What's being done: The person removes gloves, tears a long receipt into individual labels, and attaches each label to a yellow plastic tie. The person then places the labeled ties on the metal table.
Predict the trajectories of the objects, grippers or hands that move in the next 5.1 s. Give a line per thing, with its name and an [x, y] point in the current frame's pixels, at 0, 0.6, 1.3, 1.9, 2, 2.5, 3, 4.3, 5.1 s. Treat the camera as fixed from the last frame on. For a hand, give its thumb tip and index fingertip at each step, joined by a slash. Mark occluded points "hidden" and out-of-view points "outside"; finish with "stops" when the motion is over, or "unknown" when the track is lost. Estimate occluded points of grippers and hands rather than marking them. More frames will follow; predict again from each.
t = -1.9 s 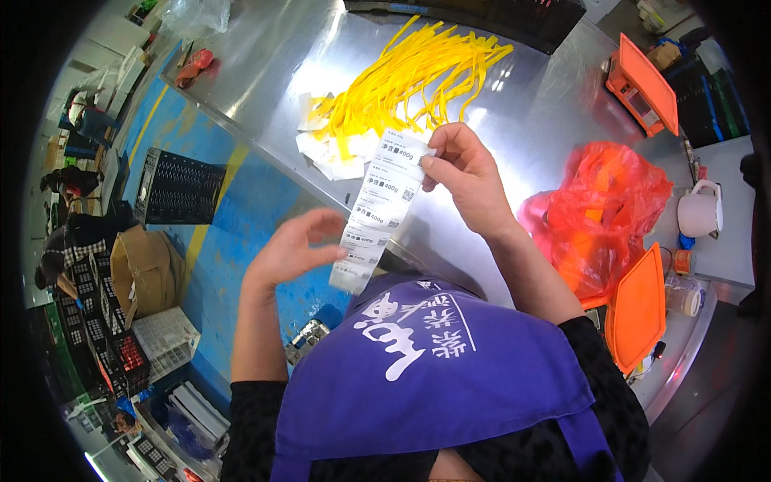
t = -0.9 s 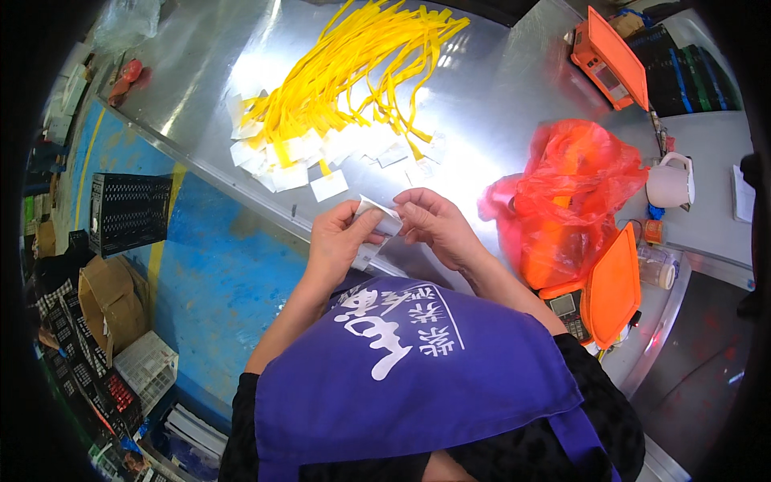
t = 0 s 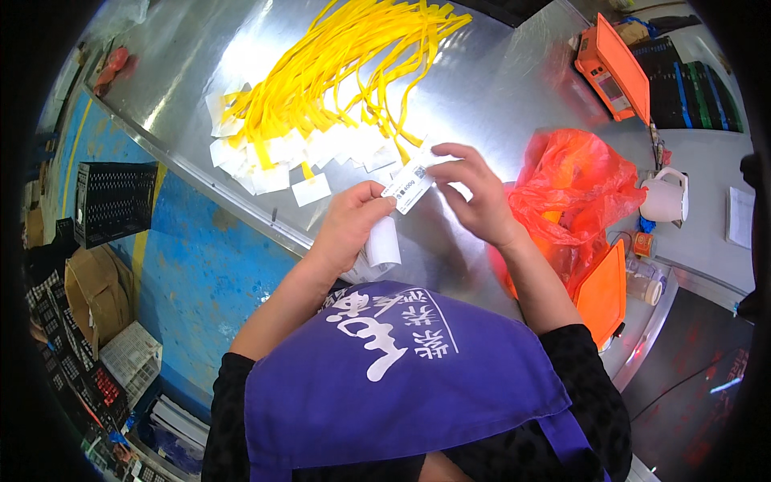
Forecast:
long strip of white printed labels: [382, 239] [385, 253] [382, 256] [355, 222] [351, 227] [349, 240] [352, 241] [346, 247] [332, 230]
yellow tie with white tag: [417, 142] [417, 142] [417, 142] [474, 131] stops
yellow tie with white tag: [406, 159] [406, 159] [406, 159] [406, 159] [406, 159] [406, 159] [411, 164] [430, 159] [489, 148]
white printed label: [410, 186] [434, 149] [429, 151] [487, 141] [491, 134] stops
white printed label: hidden hidden hidden hidden hidden [335, 239] [361, 236] [426, 175] [497, 154]
left hand: [394, 199]/[398, 201] [400, 214]/[398, 215] [396, 217]/[394, 220] [343, 203]/[356, 188] [343, 198]/[349, 179] [330, 214]/[349, 204] [347, 223]/[349, 215] [340, 234]/[342, 224] [326, 198]/[327, 192]
right hand: [443, 182]/[440, 159] [443, 131]/[442, 120] [436, 138]/[434, 128] [499, 125]/[502, 108] [440, 157]/[448, 131] [375, 230]/[365, 209] [422, 182]/[419, 172] [442, 162]/[451, 151] [441, 154]/[445, 148]

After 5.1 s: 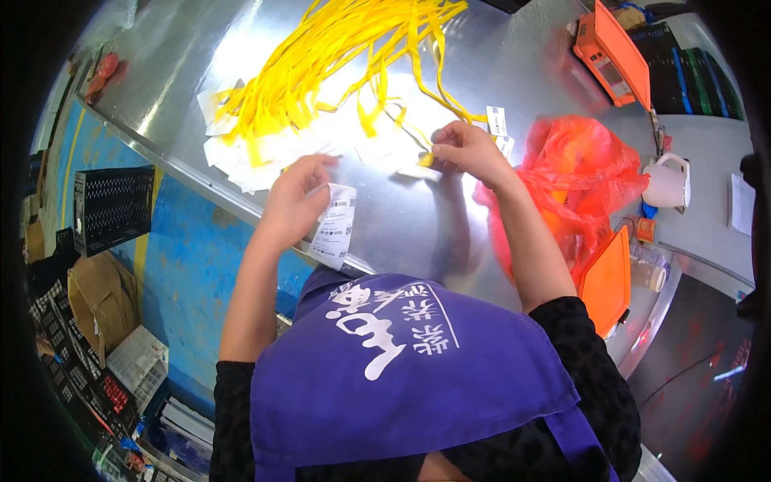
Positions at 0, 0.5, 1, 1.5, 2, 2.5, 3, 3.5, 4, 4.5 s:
long strip of white printed labels: [334, 225] [365, 234] [382, 244] [396, 252] [398, 252] [368, 238] [355, 231] [364, 222] [389, 227] [383, 225]
yellow tie with white tag: [426, 160] [416, 154] [416, 154] [416, 154] [410, 162] [415, 163] [480, 134] [480, 134] [480, 134] hidden
white printed label: hidden [371, 214] [422, 166] [399, 174] [392, 175] [401, 181] [481, 148] [481, 148] [481, 148] hidden
white printed label: hidden hidden hidden hidden hidden hidden hidden [381, 192] [460, 135] [433, 145]
left hand: [326, 192]/[326, 186] [362, 206]/[365, 202] [392, 215]/[386, 205] [393, 238]/[386, 229] [390, 238]/[385, 230] [357, 219]/[359, 210] [348, 203]/[351, 199] [371, 183]/[379, 177] [402, 183]/[397, 176] [378, 192]/[377, 177]
right hand: [442, 143]/[445, 137] [388, 211]/[385, 204] [437, 171]/[438, 167] [416, 181]/[417, 178] [412, 182]/[415, 179] [430, 181]/[437, 171] [440, 148]/[433, 136] [403, 196]/[395, 186] [475, 135]/[475, 134] [448, 136]/[447, 136]

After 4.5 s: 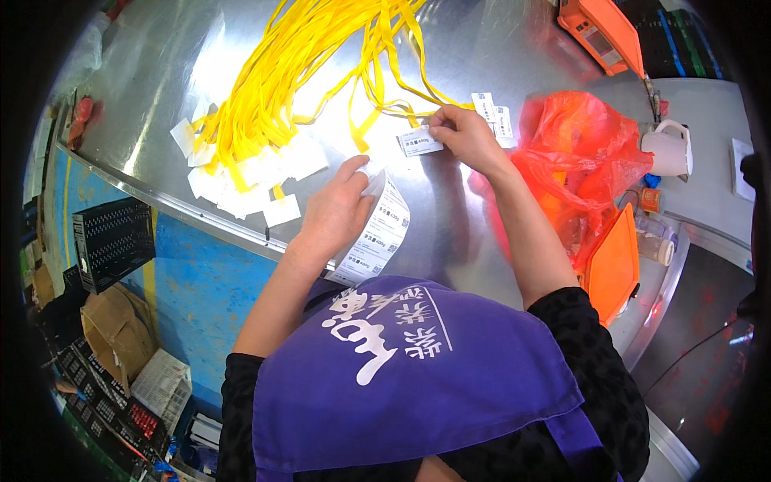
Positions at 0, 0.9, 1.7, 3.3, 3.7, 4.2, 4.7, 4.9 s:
long strip of white printed labels: [378, 233] [406, 236] [376, 226] [308, 247] [314, 241] [333, 245] [353, 248] [308, 261]
yellow tie with white tag: [414, 123] [462, 112] [464, 116] [464, 116] [464, 116] [464, 116] [464, 116] hidden
yellow tie with white tag: [363, 147] [407, 163] [414, 168] [414, 168] [414, 168] [414, 168] [414, 168] hidden
yellow tie with white tag: hidden [372, 135] [372, 135] [372, 135] [372, 135] [372, 135] [386, 133] [430, 122]
white printed label: [419, 142] hidden [473, 129] [473, 129] [473, 129] [473, 129] [473, 129] hidden
white printed label: hidden hidden hidden [307, 225] [368, 150] [372, 151] [393, 147] [445, 135]
left hand: [369, 199]/[365, 184] [413, 204]/[409, 195] [365, 192]/[359, 188] [290, 213]/[288, 205] [290, 218]/[288, 220] [324, 217]/[326, 200] [365, 199]/[364, 190] [283, 242]/[282, 228]
right hand: [434, 130]/[434, 129] [464, 122]/[467, 106] [420, 171]/[416, 167] [332, 226]/[327, 219] [383, 145]/[383, 145] [387, 144]/[390, 147] [408, 142]/[413, 128] [450, 105]/[451, 90]

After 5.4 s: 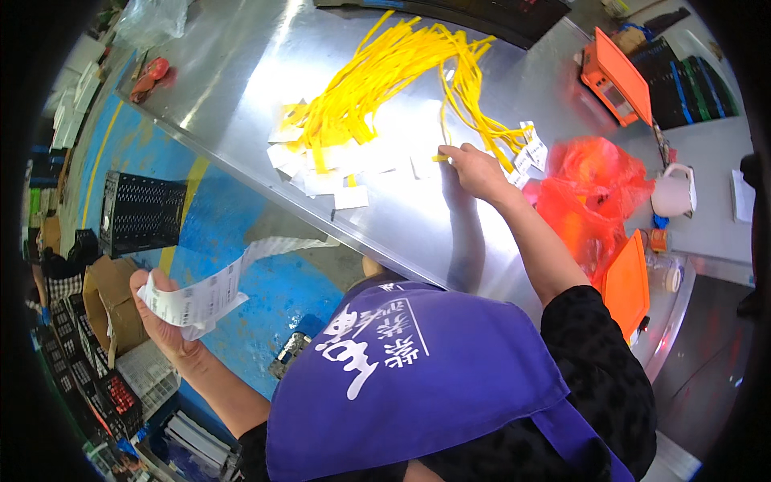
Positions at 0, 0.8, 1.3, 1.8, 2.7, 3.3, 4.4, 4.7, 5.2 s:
long strip of white printed labels: [207, 295] [372, 223] [367, 224] [312, 220] [270, 245] [388, 227] [392, 240] stops
yellow tie with white tag: [441, 158] [472, 145] [472, 145] [503, 148] [510, 165] [510, 165] hidden hidden hidden
yellow tie with white tag: hidden hidden hidden hidden [435, 176] [465, 167] stops
white printed label: hidden [467, 163] [448, 174] [496, 165] [519, 179] [519, 179] hidden hidden hidden
white printed label: hidden hidden hidden hidden hidden [393, 209] [476, 178] [473, 180] [467, 185]
left hand: [164, 281]/[157, 274] [376, 196]/[374, 192] [364, 205]/[360, 205] [306, 208]/[299, 206] [255, 218]/[254, 205] [378, 204]/[388, 200] [384, 221]/[384, 217] [385, 221]/[383, 218] [377, 223]/[376, 220]
right hand: [456, 167]/[441, 154] [478, 166]/[477, 166] [461, 175]/[460, 179] [509, 157]/[513, 146] [435, 180]/[445, 178] [410, 210]/[399, 198] [477, 160]/[474, 161] [475, 161]/[473, 162] [477, 173]/[476, 156]

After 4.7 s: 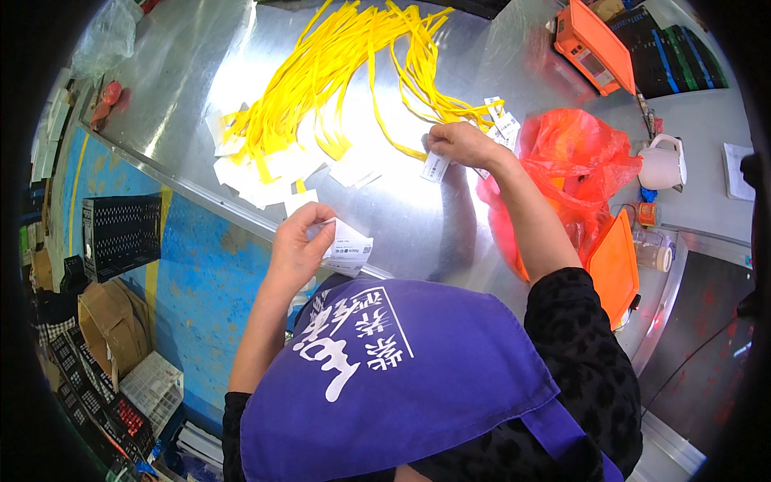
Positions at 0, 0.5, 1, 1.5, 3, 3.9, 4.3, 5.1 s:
long strip of white printed labels: [346, 247] [343, 248] [343, 248] [342, 242] [341, 241] [333, 237] [344, 229] [330, 241]
yellow tie with white tag: [422, 157] [421, 160] [472, 142] [472, 142] hidden hidden hidden hidden
yellow tie with white tag: hidden hidden [353, 150] [380, 148] [411, 148] [408, 159] [451, 137] hidden
white printed label: [435, 167] [429, 173] [482, 137] [482, 137] hidden hidden hidden hidden
white printed label: hidden hidden hidden hidden [423, 161] [415, 167] [463, 146] hidden
white printed label: hidden hidden hidden hidden hidden [336, 227] [366, 189] [416, 168]
left hand: [335, 228]/[334, 224] [328, 230]/[327, 226] [333, 223]/[334, 220] [331, 218]/[335, 211] [326, 220]/[319, 220] [320, 214]/[323, 210] [318, 210]/[316, 209] [316, 221]/[315, 221]
right hand: [435, 146]/[435, 147] [439, 159]/[438, 141] [387, 164]/[387, 149] [406, 154]/[404, 142] [426, 148]/[426, 147] [436, 157]/[436, 146] [386, 175]/[384, 175] [420, 154]/[418, 153]

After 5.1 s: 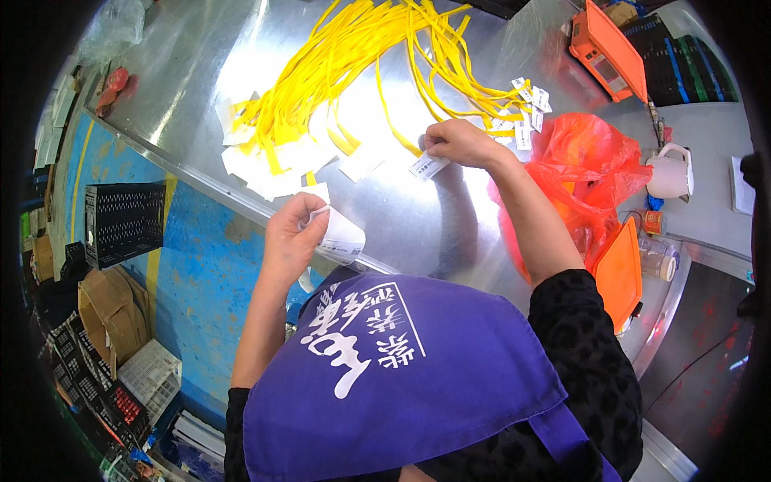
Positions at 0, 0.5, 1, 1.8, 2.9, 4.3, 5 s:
long strip of white printed labels: [340, 236] [368, 237] [371, 240] [348, 247] [306, 245] [365, 234] [352, 244]
yellow tie with white tag: [416, 152] [416, 152] [418, 155] [463, 139] stops
yellow tie with white tag: [355, 143] [355, 143] [355, 143] [355, 143] [356, 145] [407, 156] [407, 156]
white printed label: [429, 165] [424, 171] [439, 163] [429, 177] [479, 144] stops
white printed label: hidden hidden hidden hidden hidden [387, 185] [440, 182]
left hand: [327, 216]/[325, 215] [363, 221]/[363, 213] [390, 189]/[390, 184] [341, 223]/[335, 217] [291, 225]/[293, 206] [345, 209]/[340, 208] [337, 223]/[329, 225]
right hand: [433, 152]/[431, 150] [429, 156]/[430, 152] [458, 180]/[455, 179] [433, 160]/[429, 158] [397, 147]/[396, 132] [409, 173]/[406, 172] [440, 167]/[443, 164]

